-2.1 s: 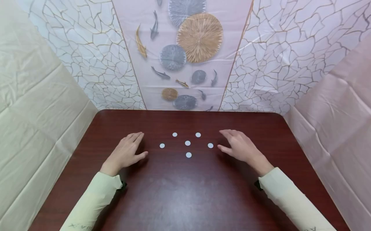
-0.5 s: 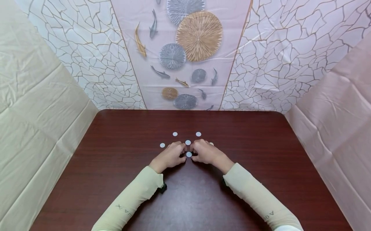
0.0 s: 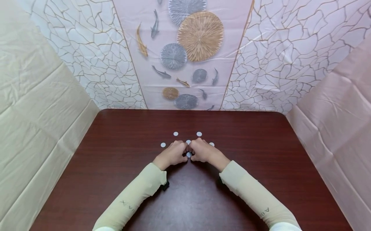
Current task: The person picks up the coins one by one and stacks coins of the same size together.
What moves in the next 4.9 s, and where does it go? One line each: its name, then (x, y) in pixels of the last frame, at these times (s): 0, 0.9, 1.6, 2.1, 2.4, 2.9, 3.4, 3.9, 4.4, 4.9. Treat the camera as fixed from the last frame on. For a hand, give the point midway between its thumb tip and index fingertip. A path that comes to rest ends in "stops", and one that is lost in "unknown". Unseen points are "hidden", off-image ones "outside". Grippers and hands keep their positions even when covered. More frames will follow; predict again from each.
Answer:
silver coin: (189, 155) (189, 155) (185, 159) (181, 162) stops
left hand: (190, 155) (190, 156) (187, 159) (183, 162) stops
right hand: (196, 156) (195, 156) (191, 159) (187, 162) (187, 164) (186, 163) (192, 147) (192, 141) stops

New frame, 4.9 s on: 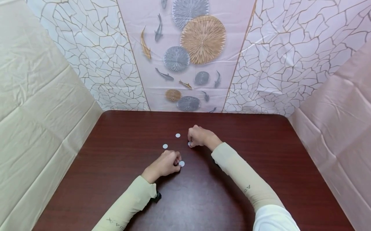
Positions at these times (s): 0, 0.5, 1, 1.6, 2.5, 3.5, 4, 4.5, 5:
silver coin: (190, 144) (190, 144) (189, 144) (191, 143) (189, 154) (183, 163) stops
right hand: (193, 144) (194, 144) (195, 145) (195, 144) (193, 155) (189, 163) stops

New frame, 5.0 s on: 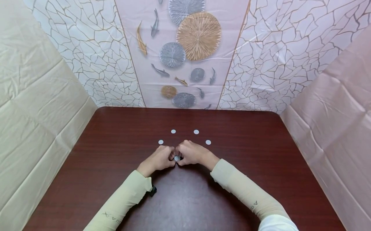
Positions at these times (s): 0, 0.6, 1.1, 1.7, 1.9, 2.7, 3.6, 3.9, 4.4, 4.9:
right hand: (182, 159) (184, 159) (184, 159) (184, 159) (184, 159) (204, 146) (212, 142) stops

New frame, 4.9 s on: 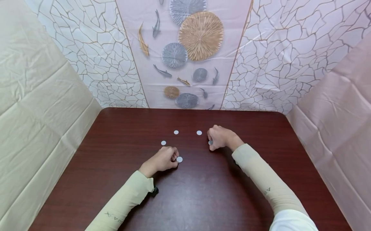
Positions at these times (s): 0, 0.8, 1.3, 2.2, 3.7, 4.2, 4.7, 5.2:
silver coin: (210, 142) (213, 146) (215, 152) (216, 157) stops
left hand: (181, 160) (181, 160) (181, 160) (181, 160) (182, 152) (191, 141) (198, 135) (201, 132)
right hand: (215, 144) (217, 147) (219, 153) (221, 158) stops

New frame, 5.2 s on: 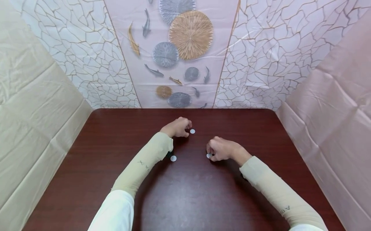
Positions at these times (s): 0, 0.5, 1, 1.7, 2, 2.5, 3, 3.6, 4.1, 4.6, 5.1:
silver coin: (192, 132) (192, 132) (193, 132) (194, 132) (194, 132) (194, 131) (194, 132) (193, 137) (195, 141) (197, 146) (202, 152)
left hand: (194, 131) (196, 131) (196, 132) (196, 132) (196, 133) (197, 132) (198, 133) (197, 138) (198, 142) (201, 147) (205, 153)

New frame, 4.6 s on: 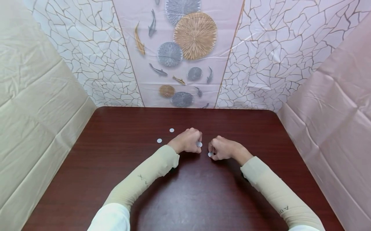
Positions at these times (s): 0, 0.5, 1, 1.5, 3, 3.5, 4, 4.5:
silver coin: (199, 144) (204, 150) (207, 153) (208, 153) stops
left hand: (203, 146) (207, 152) (209, 154) stops

